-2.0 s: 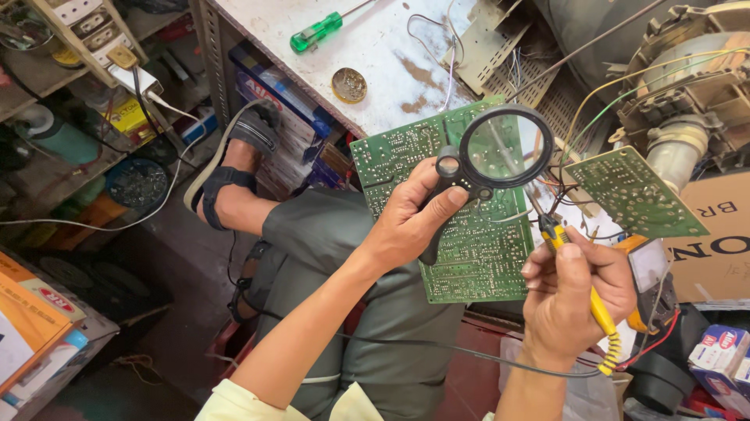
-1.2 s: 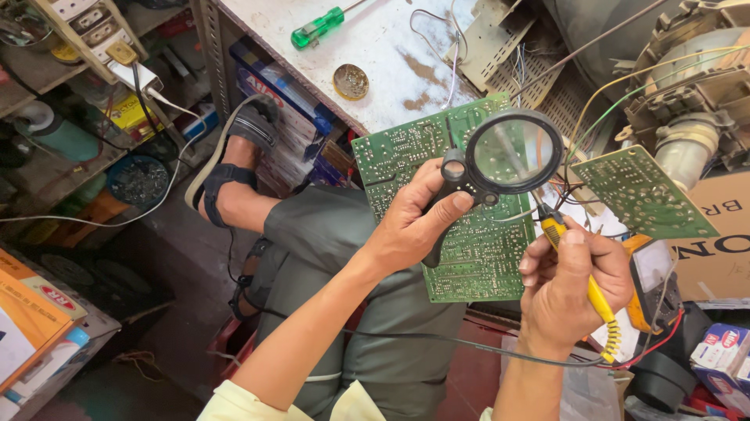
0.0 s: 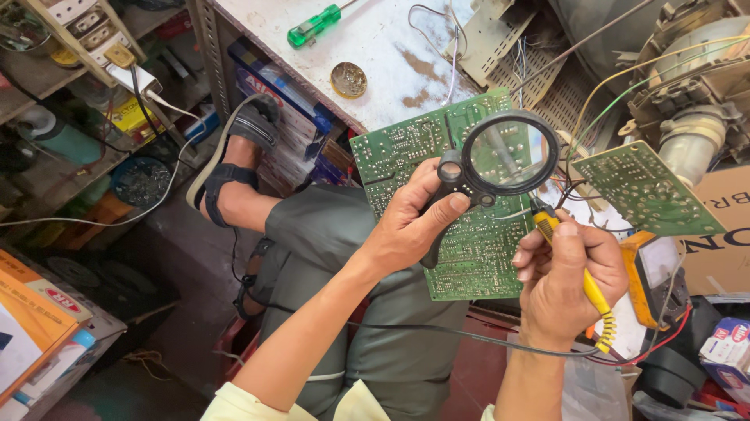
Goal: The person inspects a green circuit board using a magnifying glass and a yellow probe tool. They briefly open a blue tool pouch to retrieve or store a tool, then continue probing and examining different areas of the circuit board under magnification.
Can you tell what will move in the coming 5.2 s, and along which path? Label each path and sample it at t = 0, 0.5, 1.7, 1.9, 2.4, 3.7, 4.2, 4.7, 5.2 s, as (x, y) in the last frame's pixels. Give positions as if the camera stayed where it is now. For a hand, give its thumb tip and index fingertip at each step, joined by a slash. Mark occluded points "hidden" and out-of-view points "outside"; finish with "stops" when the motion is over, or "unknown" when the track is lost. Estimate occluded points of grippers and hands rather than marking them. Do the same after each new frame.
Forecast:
yellow-handled soldering iron: (546, 225) (548, 223) (549, 223) (547, 223) (547, 225) (561, 208) stops
left hand: (465, 203)/(477, 185) (466, 202)/(478, 185) (475, 198)/(484, 182) stops
right hand: (570, 225)/(563, 223) (574, 227)/(565, 223) (573, 223)/(564, 224) (574, 224)/(563, 223) (572, 224)/(562, 221) (590, 212)/(571, 213) stops

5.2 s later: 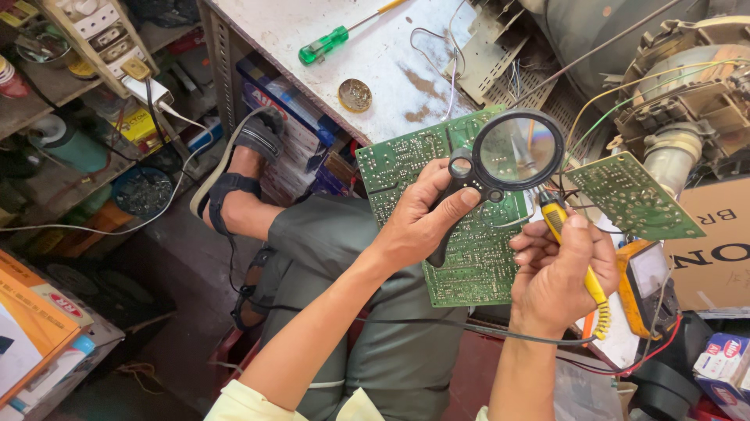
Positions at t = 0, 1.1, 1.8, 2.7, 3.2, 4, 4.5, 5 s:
black magnifying glass: (484, 177) (471, 173) (472, 174) (471, 173) (465, 172) (292, 184) outside outside
yellow-handled soldering iron: (554, 216) (541, 214) (541, 214) (540, 214) (542, 237) (328, 267) (283, 4) hidden
left hand: (475, 198)/(484, 187) (463, 194)/(474, 180) (463, 194)/(474, 180) (462, 194)/(472, 181) (452, 191)/(464, 175) (332, 231)/(312, 195) (251, 9)/outside unknown
right hand: (583, 220)/(566, 220) (567, 215)/(547, 219) (563, 214)/(545, 219) (563, 214)/(544, 219) (563, 240)/(552, 232) (335, 226)/(362, 177) (483, 298)/(489, 287) (664, 349)/(668, 344)

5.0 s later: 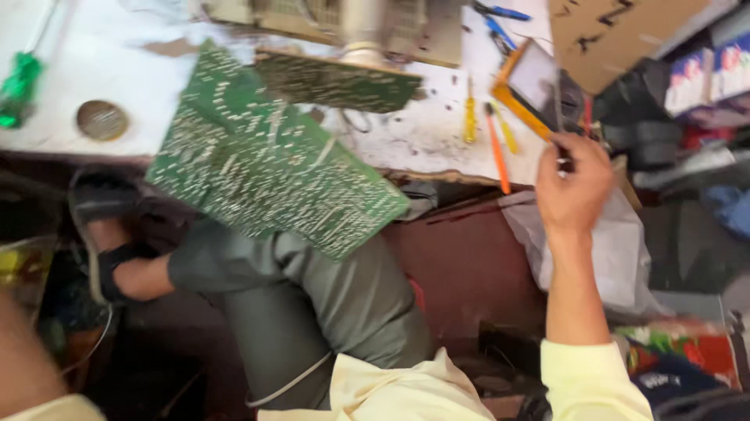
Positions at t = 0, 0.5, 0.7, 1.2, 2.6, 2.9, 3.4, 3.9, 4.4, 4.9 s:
black magnifying glass: outside outside outside (92, 91) (54, 150) (27, 100) (122, 139) (214, 134) stops
thin yellow probe tool: (504, 129) (447, 148) (420, 157) (341, 184) (259, 155) (269, 111) (227, 88) (225, 88) (225, 81) (217, 85)
right hand: (551, 146)/(553, 139) (529, 135)/(536, 139) (526, 135)/(529, 130) (373, 193)/(371, 176) (286, 157)/(274, 152) (288, 130)/(280, 105) (253, 110)/(239, 92) (259, 115)/(242, 94) (252, 114)/(241, 93) (247, 115)/(234, 93)

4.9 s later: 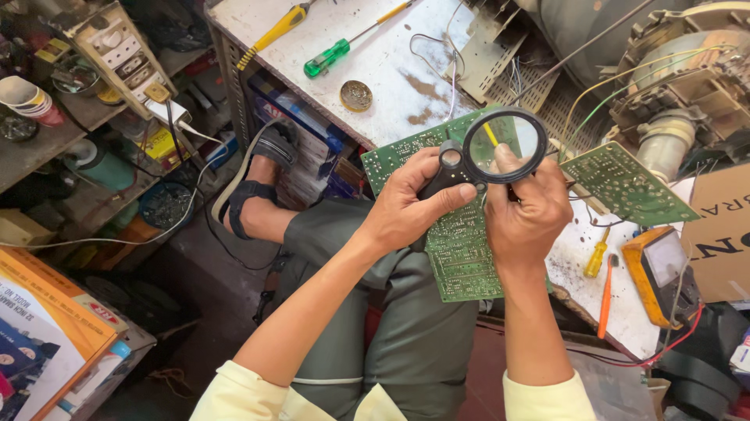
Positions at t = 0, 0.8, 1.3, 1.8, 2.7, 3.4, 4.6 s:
black magnifying glass: (473, 165) (476, 166) (479, 168) (479, 168) (478, 169) (480, 172) (315, 26)
thin yellow probe tool: (492, 137) (512, 136) (514, 137) (518, 138) (507, 137) (643, 312) (650, 308)
left hand: (470, 195)/(471, 174) (472, 197)/(473, 175) (474, 199)/(475, 175) (474, 198)/(475, 175) (474, 199)/(476, 178) (476, 201)/(477, 183) (302, 63)/(294, 33)
right hand: (496, 167)/(506, 150) (511, 163)/(520, 159) (518, 160)/(523, 160) (518, 158)/(522, 162) (508, 163)/(517, 167) (659, 317)/(656, 310) (635, 281)/(638, 280)

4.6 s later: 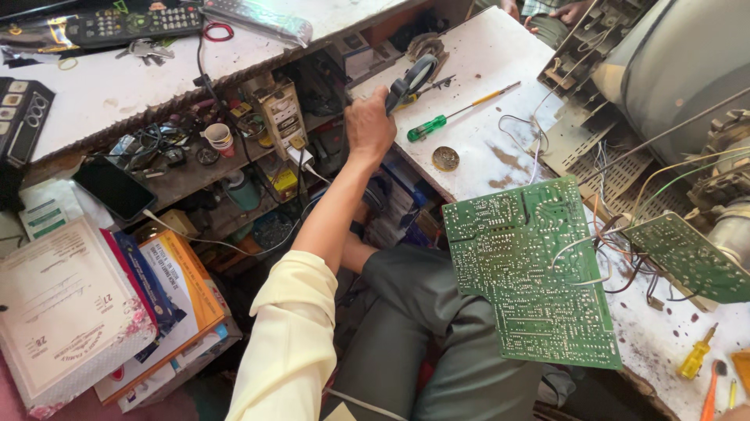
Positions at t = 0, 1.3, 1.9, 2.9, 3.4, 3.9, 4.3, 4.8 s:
black magnifying glass: (402, 88) (419, 247) (502, 215) (508, 213) stops
yellow-handled soldering iron: (411, 97) (644, 344) (641, 363) (584, 276) (579, 273) stops
left hand: (386, 113)/(385, 91) (433, 281)/(422, 271) (491, 233)/(498, 225) (501, 234)/(503, 222) stops
right hand: (682, 364)/(687, 364) (670, 378)/(649, 345) (666, 381)/(651, 356) (580, 260)/(578, 254) stops

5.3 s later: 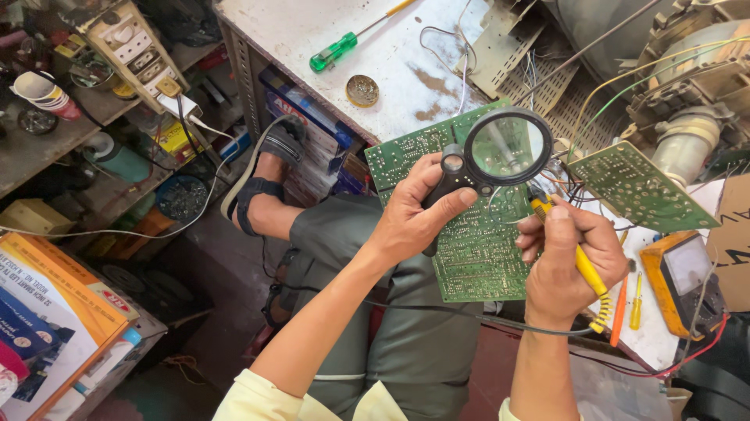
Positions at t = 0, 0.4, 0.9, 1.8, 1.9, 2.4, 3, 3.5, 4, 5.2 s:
yellow-handled soldering iron: (543, 208) (547, 208) (549, 209) (556, 209) (555, 208) (555, 208) (562, 210) (560, 214) stops
right hand: (564, 211)/(556, 208) (567, 213)/(559, 208) (570, 210)/(561, 207) (578, 213)/(566, 210) (577, 212)/(566, 209) (578, 210)/(566, 209) (588, 211)/(573, 217) stops

